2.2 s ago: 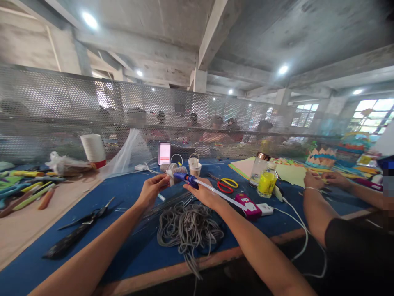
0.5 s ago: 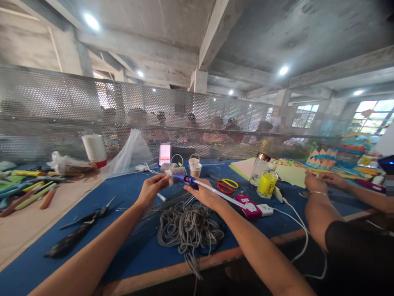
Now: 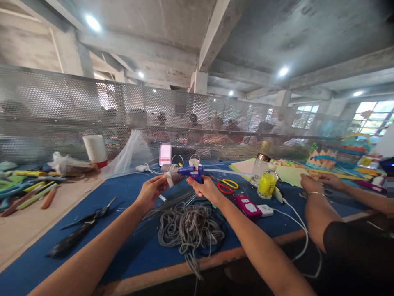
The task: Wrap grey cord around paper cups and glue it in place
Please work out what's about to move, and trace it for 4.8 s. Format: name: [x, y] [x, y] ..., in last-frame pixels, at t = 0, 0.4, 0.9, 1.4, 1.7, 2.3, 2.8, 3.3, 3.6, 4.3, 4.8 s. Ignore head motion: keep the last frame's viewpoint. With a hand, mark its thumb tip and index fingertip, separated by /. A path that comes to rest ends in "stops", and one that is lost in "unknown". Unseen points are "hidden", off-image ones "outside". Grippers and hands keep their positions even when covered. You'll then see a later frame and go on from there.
paper cup wrapped in grey cord: [175, 177] [176, 176] [174, 175] [180, 177] [184, 181] [190, 191] [193, 196] stops
blue hot glue gun: [194, 173] [206, 167] [215, 170] [218, 177] stops
left hand: [167, 177]/[167, 177] [167, 177]/[167, 177] [165, 176]/[165, 175] [171, 179]/[171, 179] [177, 182]/[177, 184] [186, 190]/[185, 194] stops
right hand: [190, 181]/[190, 185] [200, 171]/[199, 175] [215, 177]/[219, 172] [221, 183]/[223, 179] [218, 179]/[220, 176] [186, 184]/[184, 180] [186, 186]/[186, 185] [190, 183]/[189, 182] [190, 183]/[189, 180] stops

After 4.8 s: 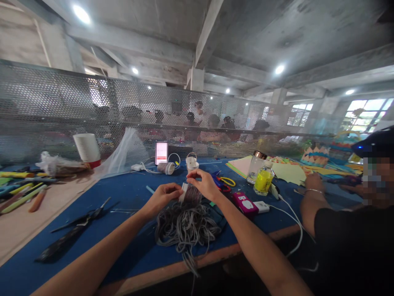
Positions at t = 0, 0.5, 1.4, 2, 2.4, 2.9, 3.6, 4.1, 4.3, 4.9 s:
paper cup wrapped in grey cord: [191, 195] [191, 195] [192, 195] [192, 195] [192, 194] [192, 195] [192, 195] [193, 195] [190, 190] [184, 180]
left hand: [183, 191]/[183, 194] [183, 192]/[183, 196] [183, 192]/[183, 196] [183, 192]/[183, 197] [183, 192]/[183, 196] [184, 192]/[184, 196] [183, 193]/[183, 196] [185, 193]/[184, 197] [181, 190]/[182, 193] [174, 181]/[177, 181]
right hand: [188, 180]/[188, 178] [188, 181]/[188, 179] [188, 182]/[188, 180] [188, 182]/[187, 181] [187, 182]/[187, 181] [187, 183]/[187, 182] [187, 182]/[187, 182] [190, 179]/[190, 178] [195, 172]/[193, 175] [188, 179]/[189, 171]

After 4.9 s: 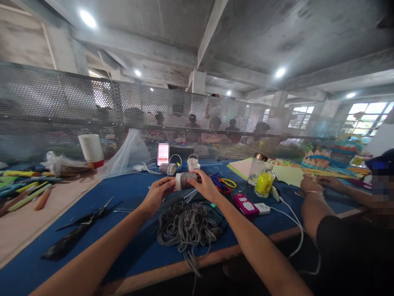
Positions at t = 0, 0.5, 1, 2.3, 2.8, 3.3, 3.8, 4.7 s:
paper cup wrapped in grey cord: [186, 181] [186, 182] [185, 184] [185, 182] [185, 180] [183, 177] [181, 176] [178, 174]
blue hot glue gun: [217, 178] [217, 178] [217, 178] [217, 178] [216, 179] [216, 175] [222, 163] [195, 176]
right hand: [190, 180]/[191, 172] [189, 181]/[190, 172] [191, 180]/[185, 174] [202, 174]/[198, 171] [215, 183]/[220, 178] [219, 178]/[221, 177] [218, 166]/[218, 166] [187, 184]/[188, 179]

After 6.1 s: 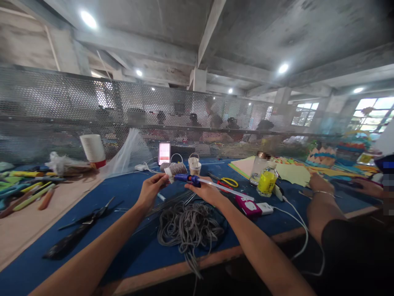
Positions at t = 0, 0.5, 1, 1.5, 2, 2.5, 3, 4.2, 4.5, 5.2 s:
blue hot glue gun: [190, 179] [190, 180] [190, 180] [190, 180] [191, 180] [191, 179] [192, 178] [191, 179] [194, 175] [215, 164]
right hand: [187, 186]/[189, 183] [187, 187]/[190, 185] [187, 186]/[193, 185] [187, 186]/[193, 185] [187, 186]/[191, 184] [188, 186]/[191, 182] [189, 185]/[191, 180] [188, 186]/[191, 182] [189, 182]/[190, 180] [211, 166]/[212, 166]

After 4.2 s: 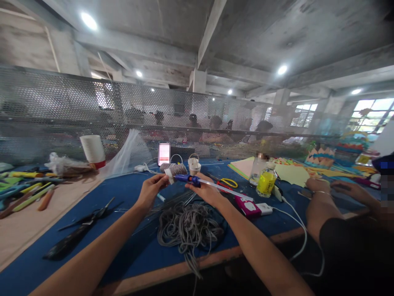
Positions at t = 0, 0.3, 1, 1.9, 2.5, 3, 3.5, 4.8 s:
paper cup wrapped in grey cord: [175, 172] [177, 175] [177, 176] [181, 178] [183, 182] [184, 183] [184, 184] [188, 188]
blue hot glue gun: [191, 180] [194, 176] [214, 164] [220, 176] stops
left hand: [170, 177]/[170, 177] [170, 178]/[171, 178] [169, 180]/[169, 179] [174, 181]/[174, 183] [178, 184]/[179, 188] [179, 186]/[180, 189] [180, 185]/[181, 190] [184, 189]/[183, 194]
right hand: [188, 186]/[190, 183] [189, 183]/[190, 181] [210, 166]/[211, 167] [222, 179]/[225, 175] [184, 187]/[182, 181] [185, 186]/[184, 183] stops

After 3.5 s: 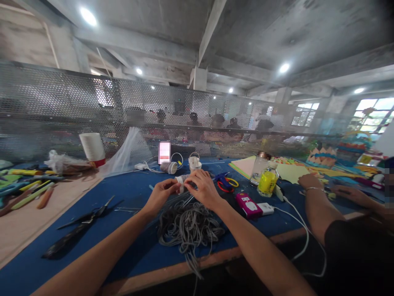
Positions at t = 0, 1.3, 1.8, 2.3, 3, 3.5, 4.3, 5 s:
right hand: [187, 185]/[186, 184] [187, 183]/[188, 182] [187, 183]/[188, 183] [188, 185]/[188, 184] [191, 179]/[191, 179] [193, 176]/[191, 174] [188, 182]/[189, 172] [188, 182]/[189, 173]

